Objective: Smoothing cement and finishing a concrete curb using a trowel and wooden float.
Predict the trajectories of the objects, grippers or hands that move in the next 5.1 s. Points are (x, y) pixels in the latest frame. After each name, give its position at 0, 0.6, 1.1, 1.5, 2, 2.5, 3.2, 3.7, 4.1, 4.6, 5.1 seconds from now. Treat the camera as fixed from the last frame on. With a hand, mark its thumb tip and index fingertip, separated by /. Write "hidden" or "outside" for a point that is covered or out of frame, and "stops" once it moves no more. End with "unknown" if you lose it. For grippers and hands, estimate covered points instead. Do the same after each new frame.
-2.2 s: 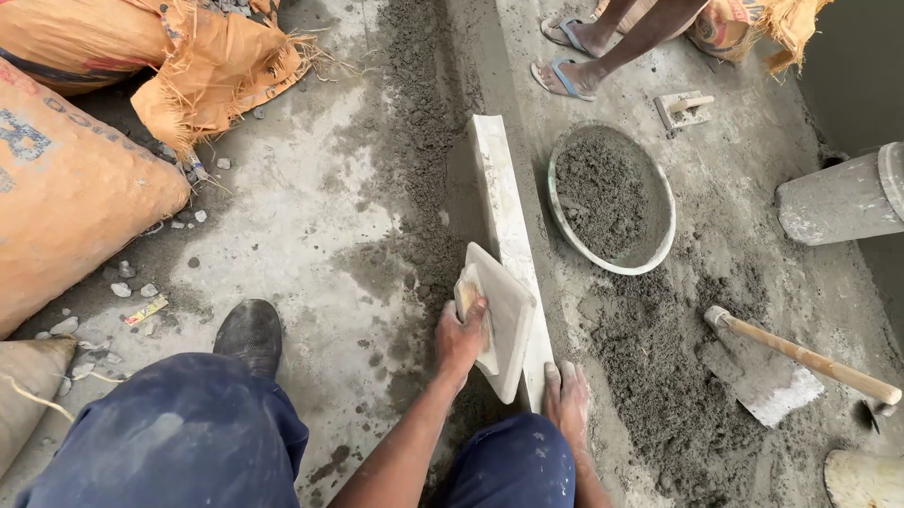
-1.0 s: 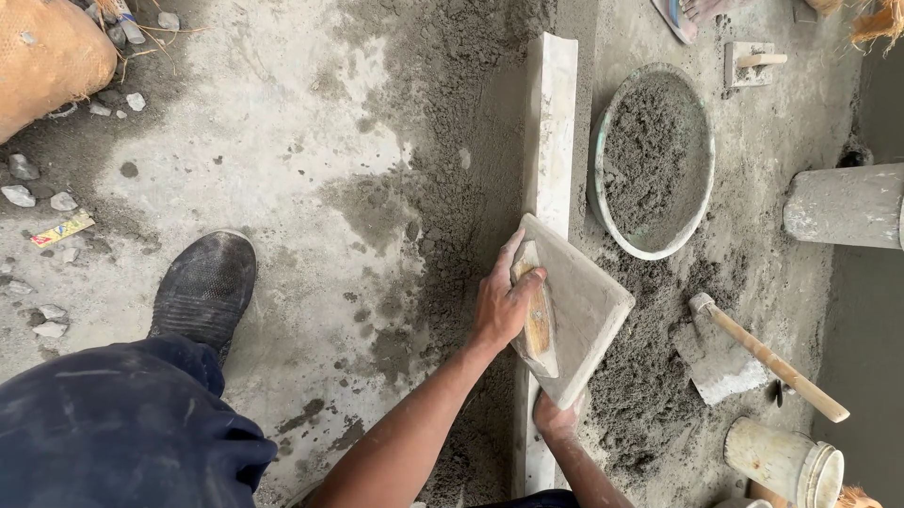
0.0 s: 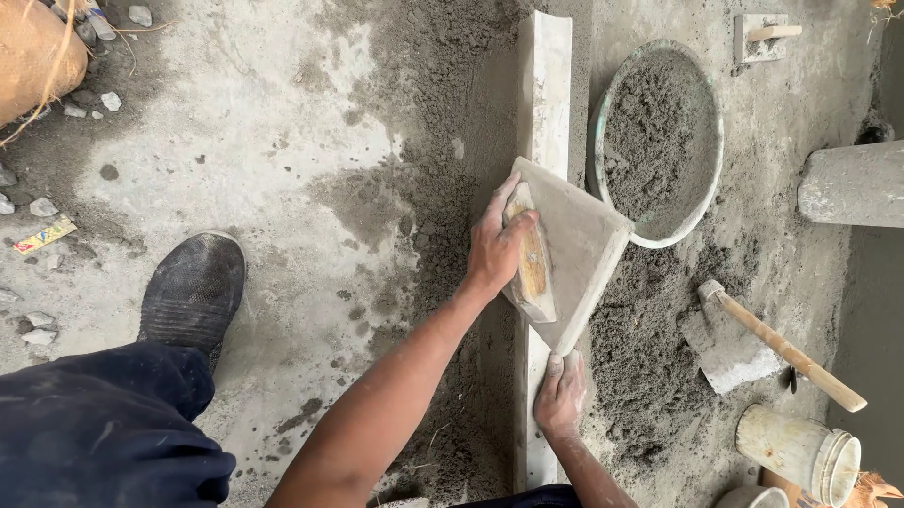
square plastering float with wooden handle: (562, 254) (507, 379) (537, 158) (503, 353) (532, 198) (503, 260) (523, 73) (506, 306) (519, 112) (504, 159) (502, 275)
left hand: (526, 219)/(510, 183) (482, 342)/(470, 320) (505, 131)/(492, 104) (478, 316)/(467, 293) (496, 163)/(487, 138) (478, 222)/(468, 204) (496, 45)/(488, 39) (481, 268)/(471, 248) (492, 90)/(493, 85) (483, 133)/(486, 138) (484, 235)/(473, 214)

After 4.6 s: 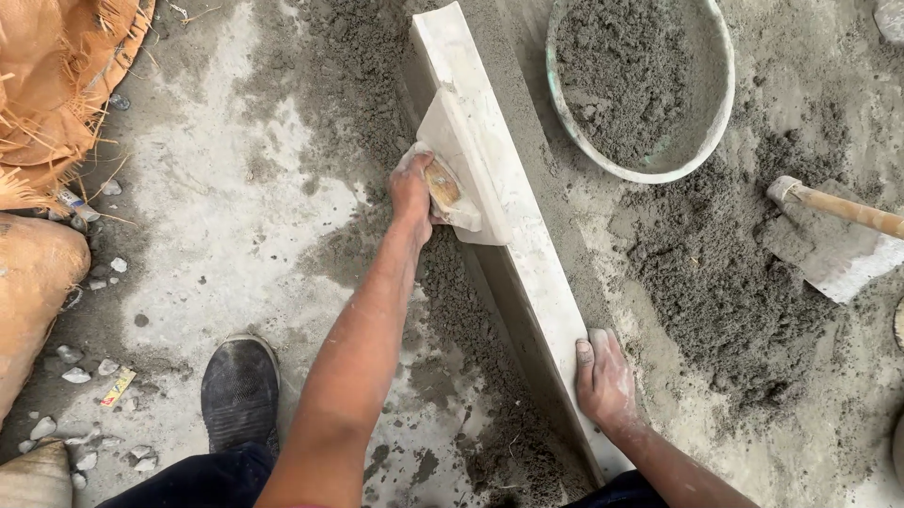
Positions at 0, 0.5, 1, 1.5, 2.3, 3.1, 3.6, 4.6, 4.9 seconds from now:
square plastering float with wooden handle: (460, 172) (499, 288) (416, 79) (505, 308) (418, 96) (513, 345) (408, 86) (544, 408) (517, 432)
left hand: (426, 159)/(437, 159) (463, 257)/(452, 237) (380, 72)/(394, 76) (467, 277)/(464, 259) (385, 93)/(393, 89) (481, 310)/(473, 292) (378, 81)/(384, 78) (509, 359)/(485, 336) (582, 343)/(572, 312)
right hand: (585, 342)/(586, 355) (583, 349)/(583, 357) (578, 353)/(579, 358) (580, 349)/(581, 356) (575, 349)/(575, 356) stops

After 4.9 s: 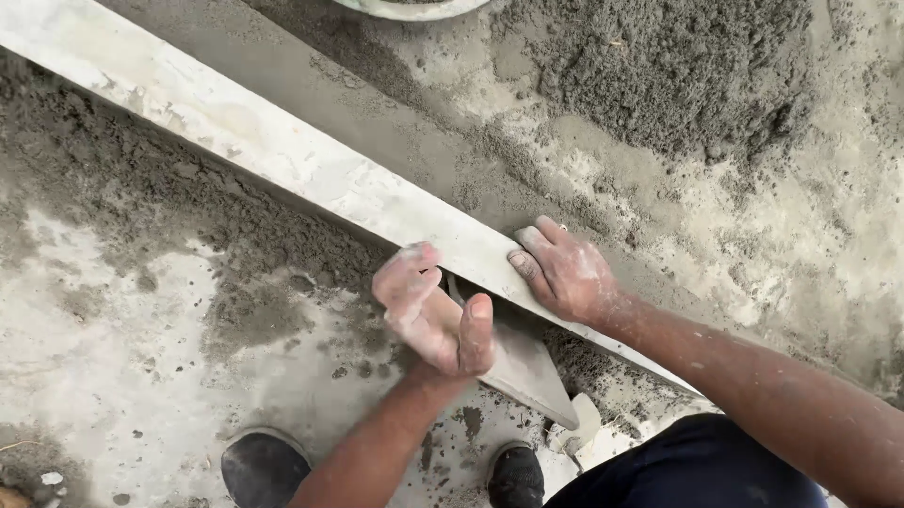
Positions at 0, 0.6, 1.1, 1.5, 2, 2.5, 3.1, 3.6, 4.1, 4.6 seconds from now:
square plastering float with wooden handle: (517, 364) (517, 364) (517, 364) (482, 393) (422, 353) (508, 416) (697, 412) (516, 321) (625, 370) (729, 430)
left hand: (490, 288)/(452, 268) (629, 258)/(637, 211) (595, 297)/(609, 284) (617, 306)/(620, 289) (614, 301)/(621, 287) (675, 338)/(686, 332) (675, 331)/(692, 330) (666, 333)/(685, 336) (666, 336)/(688, 339) (650, 340)/(687, 338)
right hand: (515, 257)/(524, 241) (537, 246)/(550, 215) (564, 415)/(547, 418) (460, 393)/(458, 371) (398, 348)/(389, 326) (493, 393)/(469, 351) (658, 405)/(652, 389) (524, 332)/(501, 315) (600, 368)/(592, 352) (673, 412)/(674, 402)

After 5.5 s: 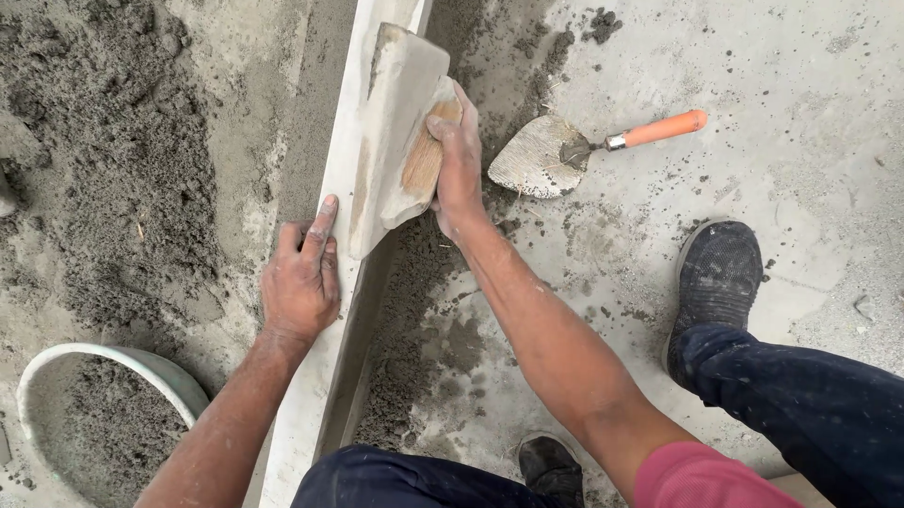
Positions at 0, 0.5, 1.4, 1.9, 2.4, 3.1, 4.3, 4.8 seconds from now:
square plastering float with wooden handle: (401, 138) (362, 284) (421, 64) (355, 346) outside (424, 47) (405, 96) outside
left hand: (331, 241)/(333, 204) (333, 249)/(331, 205) (333, 247)/(337, 208) (327, 247)/(328, 210) (332, 250)/(339, 213) (330, 253)/(334, 216) (315, 267)/(318, 225) (368, 210)/(373, 182)
right hand: (433, 133)/(446, 96) (402, 259)/(410, 214) (458, 54)/outside (394, 306)/(405, 278) outside (468, 17)/outside (445, 50)/(435, 56) outside

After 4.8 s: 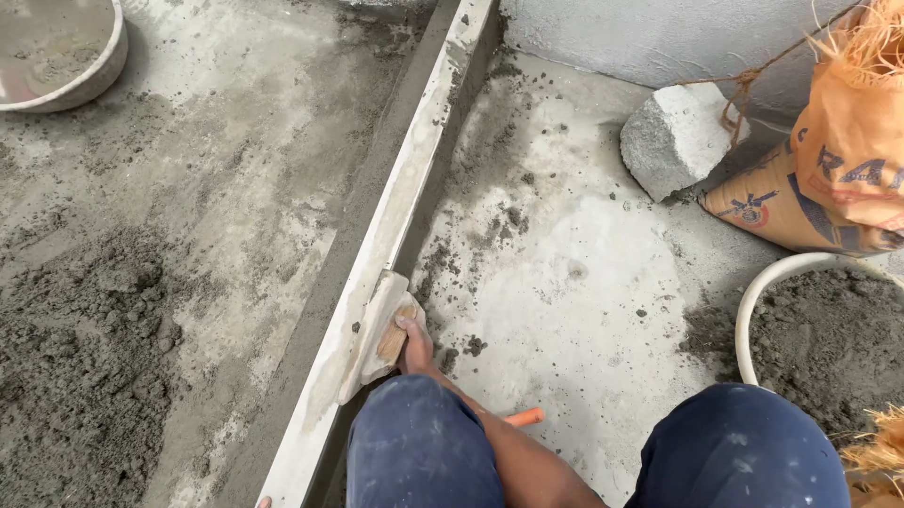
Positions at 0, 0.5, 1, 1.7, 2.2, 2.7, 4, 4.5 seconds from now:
square plastering float with wooden handle: (379, 333) (364, 351) (380, 208) (375, 238) (347, 337) (411, 167) (365, 290) (334, 371)
left hand: (279, 480)/(288, 454) (353, 236)/(356, 212) (355, 231)/(353, 193) (346, 228)/(352, 198) (345, 221)/(351, 194) stops
right hand: (402, 325)/(393, 322) (388, 333)/(399, 305) (403, 205)/(416, 176) (400, 218)/(410, 204) (370, 310)/(382, 303) (427, 151)/(425, 149) (389, 263)/(384, 264) (352, 346)/(360, 336)

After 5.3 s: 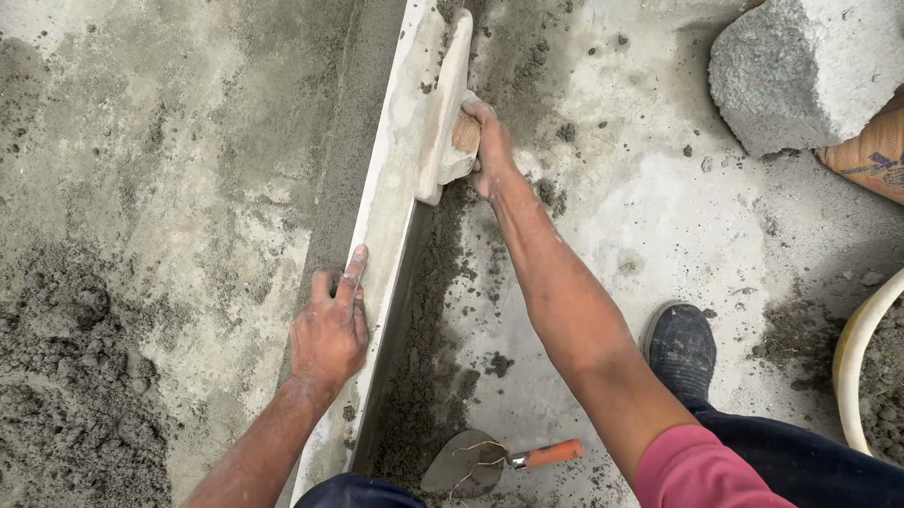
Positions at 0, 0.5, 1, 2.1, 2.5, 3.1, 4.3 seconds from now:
square plastering float with wooden handle: (449, 113) (389, 361) (473, 54) (477, 11) (423, 193) (453, 94) outside
left hand: (358, 294)/(362, 257) (359, 296)/(360, 258) (359, 301)/(365, 263) (358, 301)/(363, 260) (346, 304)/(353, 267) (407, 77)/(411, 47) (382, 81)/(400, 58)
right hand: (469, 113)/(458, 113) (426, 318)/(429, 301) (494, 40)/(474, 50) outside (457, 158)/(450, 152) (491, 71)/(489, 45) outside

